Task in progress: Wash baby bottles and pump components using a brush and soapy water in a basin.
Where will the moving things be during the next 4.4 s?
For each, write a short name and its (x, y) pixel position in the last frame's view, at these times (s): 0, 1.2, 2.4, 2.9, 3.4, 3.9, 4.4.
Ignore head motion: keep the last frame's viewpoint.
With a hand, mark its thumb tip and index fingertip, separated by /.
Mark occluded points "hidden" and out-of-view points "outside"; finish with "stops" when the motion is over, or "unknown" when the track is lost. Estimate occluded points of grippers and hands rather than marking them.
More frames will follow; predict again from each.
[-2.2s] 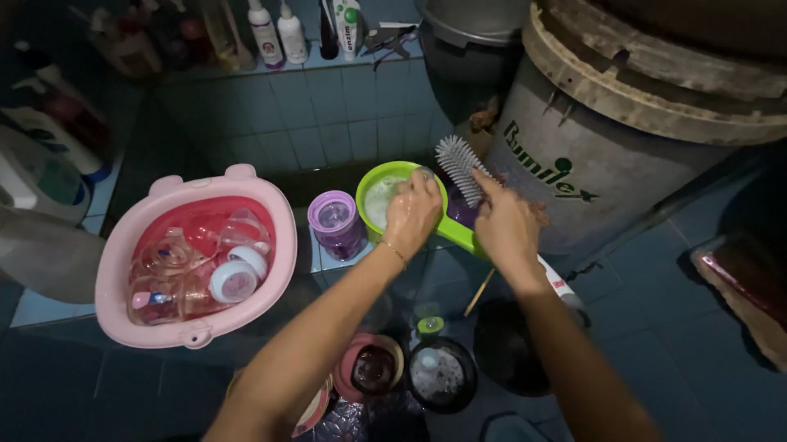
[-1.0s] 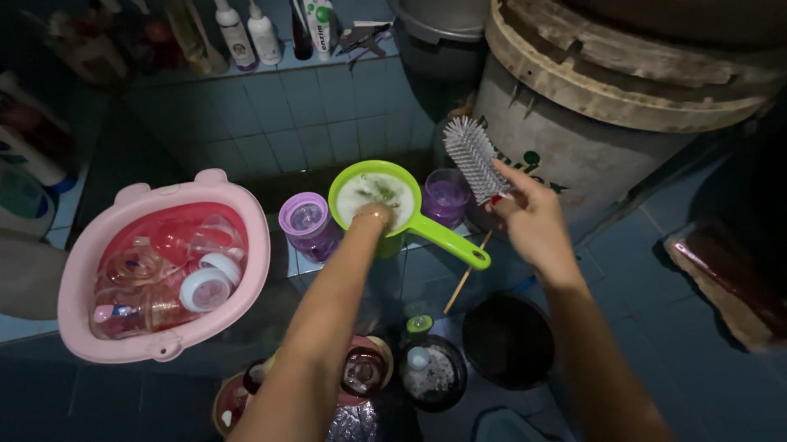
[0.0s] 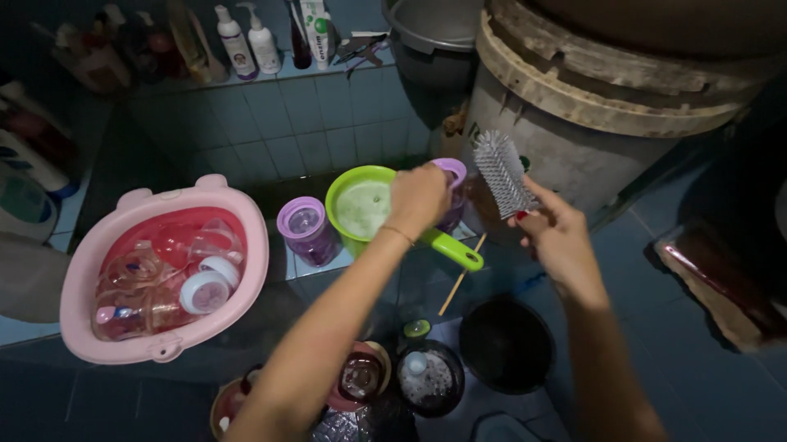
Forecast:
grey bristle bottle brush with white handle: (508, 190) (523, 202) (477, 199) (243, 241) (68, 188) outside outside
clear baby bottle with blue and pink print: (135, 314) (135, 314) (135, 314) (141, 309) (34, 307) (9, 290) outside
purple bottle collar with clear top: (448, 172) (443, 192) stops
left hand: (450, 189)/(453, 186) (387, 217)/(384, 214) (380, 196)/(376, 186) (153, 315)/(122, 292) (23, 289)/(70, 281) outside/(58, 265) outside/(53, 279)
right hand: (524, 217)/(523, 180) (537, 230)/(537, 190) (493, 226)/(491, 182) (267, 257)/(245, 227) (87, 217)/(72, 177) outside outside

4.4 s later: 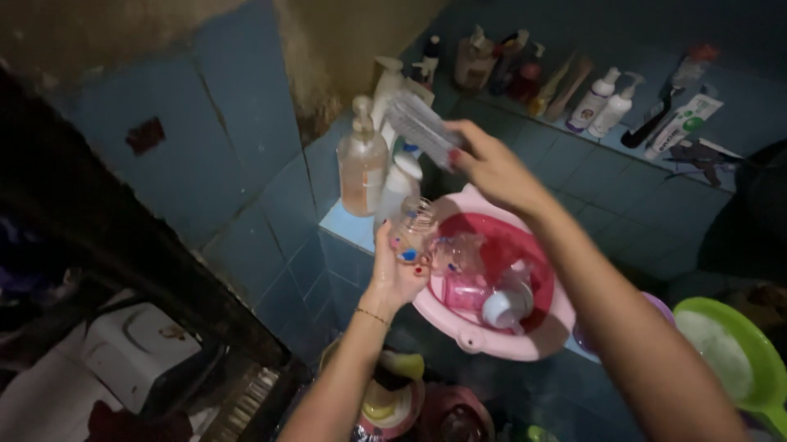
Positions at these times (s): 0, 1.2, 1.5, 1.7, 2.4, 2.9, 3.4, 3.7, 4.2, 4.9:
grey bristle bottle brush with white handle: (434, 138) (682, 367) (695, 360) (707, 354) (735, 369) (706, 360) (760, 368) outside outside outside
clear baby bottle with blue and pink print: (413, 236) (680, 349) (706, 338) (722, 333) (662, 311) (675, 336) (703, 354) (752, 372) (775, 383) outside
left hand: (387, 218)/(429, 228) (654, 313)/(621, 294) (686, 296)/(643, 282) (691, 298)/(643, 280) (632, 277)/(607, 266) (648, 307)/(645, 291) (694, 321)/(689, 307) (701, 314)/(735, 325) outside/(763, 369) (773, 386)/(718, 346)
right hand: (452, 157)/(440, 129) (698, 381)/(695, 373) (724, 368)/(724, 356) (718, 366)/(714, 354) (771, 406)/(766, 389) (753, 393)/(751, 377) outside outside outside outside

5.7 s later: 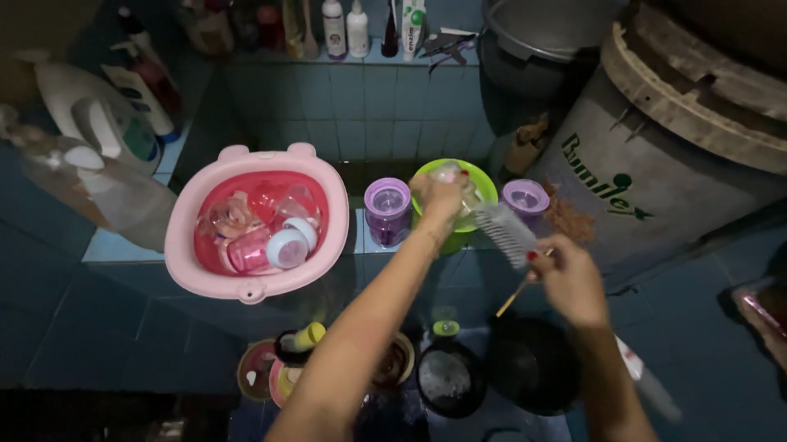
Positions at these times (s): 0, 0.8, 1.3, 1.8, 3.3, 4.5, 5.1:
grey bristle bottle brush with white handle: (516, 243) (550, 239) (531, 232) (473, 221) (75, 126) (85, 148) (223, 166)
clear baby bottle with blue and pink print: (453, 190) (448, 210) (448, 195) hidden (445, 208) stops
clear baby bottle with blue and pink print: (226, 216) (226, 216) (226, 216) (214, 232) (255, 218) (121, 205) (169, 239)
left hand: (456, 169)/(432, 165) (470, 193)/(446, 195) (467, 197)/(445, 179) (254, 240)/(224, 228) (250, 236)/(244, 228) (157, 207)/(92, 212) (128, 242)/(174, 219)
right hand: (529, 260)/(528, 255) (561, 264)/(564, 249) (542, 258)/(547, 243) (480, 244)/(488, 228) (91, 157)/(88, 144) (111, 173)/(111, 166) (252, 167)/(225, 159)

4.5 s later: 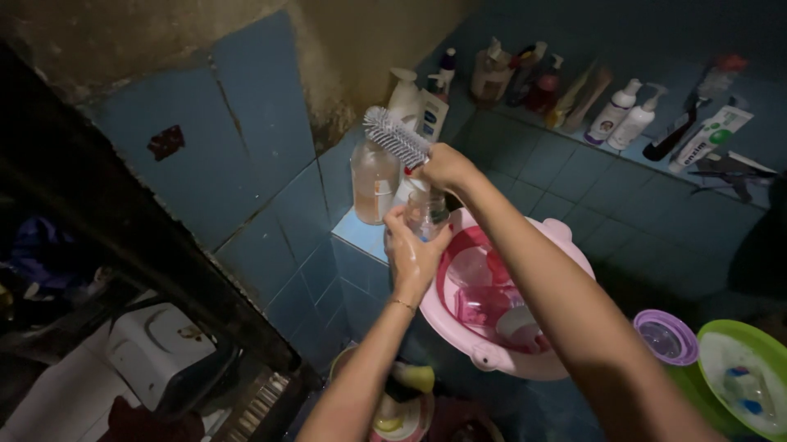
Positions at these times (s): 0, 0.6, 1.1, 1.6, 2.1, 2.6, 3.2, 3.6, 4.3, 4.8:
grey bristle bottle brush with white handle: (408, 147) (581, 245) (630, 428) outside outside outside outside outside outside outside
clear baby bottle with blue and pink print: (746, 393) (746, 393) (746, 393) (746, 393) (719, 381) (764, 406) (779, 411) (761, 409) stops
clear baby bottle with blue and pink print: (424, 211) (466, 270) (597, 390) outside (601, 428) outside outside (639, 436) (610, 422) (599, 415)
left hand: (448, 227)/(402, 206) (437, 256)/(475, 253) (588, 366)/(583, 340) (670, 420)/(668, 383) (580, 393)/(597, 405) (640, 407)/(660, 433) (662, 419)/outside (620, 396)/(646, 421) (601, 395)/(589, 398) (593, 388)/(595, 390)
right hand: (413, 174)/(413, 167) (617, 264)/(585, 239) outside/(641, 423) outside (700, 396)/(735, 362) (761, 372)/(746, 383) (774, 370)/(756, 368) outside outside outside

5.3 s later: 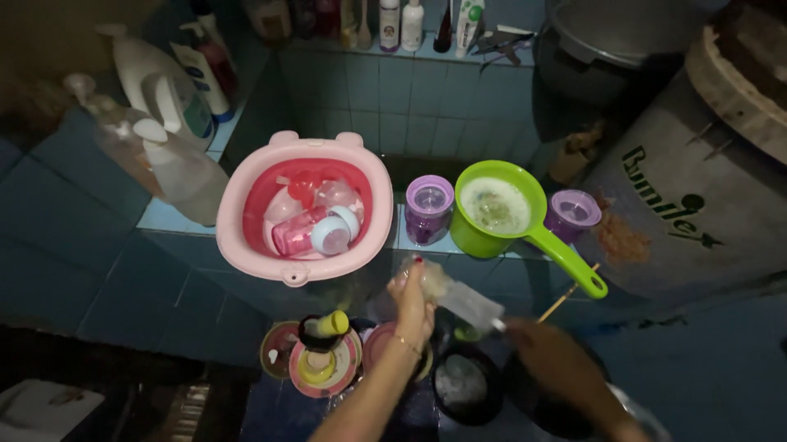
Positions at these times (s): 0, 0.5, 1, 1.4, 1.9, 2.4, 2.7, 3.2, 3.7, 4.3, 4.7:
grey bristle bottle brush with white handle: (481, 312) (508, 317) (532, 301) (473, 290) (470, 291) (454, 266) (436, 246) (389, 233) (343, 220) (191, 72) (141, 96)
clear baby bottle with blue and pink print: (422, 279) (475, 303) (492, 294) (498, 271) (432, 286) (418, 244) (406, 224) (361, 206) (315, 196) (230, 180) (221, 169)
left hand: (418, 263)/(417, 267) (479, 294)/(468, 280) (455, 276)/(490, 264) (473, 265)/(499, 257) (467, 306)/(466, 268) (419, 235)/(391, 226) (397, 222)/(376, 195) (359, 183)/(339, 171) (306, 180)/(282, 175) (194, 185)/(212, 170) (187, 177)/(206, 163)
right hand: (509, 333)/(505, 331) (537, 356)/(530, 337) (543, 336)/(528, 330) (503, 322)/(492, 311) (512, 317)/(511, 308) (464, 287)/(466, 286) (453, 268)/(448, 279) (405, 242)/(404, 236) (361, 226)/(362, 231) (222, 110)/(230, 110) (175, 129)/(175, 125)

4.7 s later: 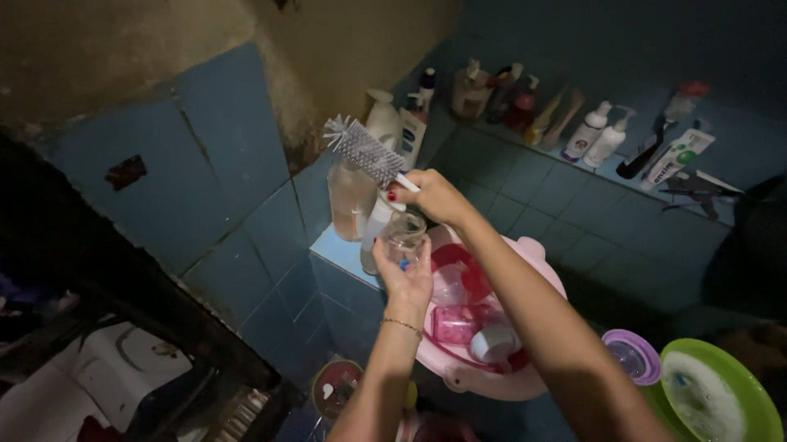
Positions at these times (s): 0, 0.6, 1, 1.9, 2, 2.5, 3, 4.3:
grey bristle bottle brush with white handle: (382, 165) (435, 205) (513, 338) (624, 432) outside (753, 382) (696, 428) outside
clear baby bottle with blue and pink print: (695, 395) (695, 395) (695, 395) (695, 395) (695, 395) (695, 395) (695, 395) (781, 376)
clear baby bottle with blue and pink print: (405, 242) (407, 248) (483, 304) (615, 392) (619, 387) (633, 380) (659, 426) (688, 379)
left hand: (376, 239)/(393, 230) (379, 246)/(400, 237) (480, 283)/(472, 271) (636, 379)/(601, 354) (629, 372)/(599, 350) (638, 367)/(624, 354) (658, 398)/(675, 408) (700, 383)/(648, 347)
right hand: (393, 200)/(393, 195) (467, 220)/(461, 205) (537, 353)/(528, 338) outside outside (714, 418)/(714, 425) outside (741, 370)/(751, 352)

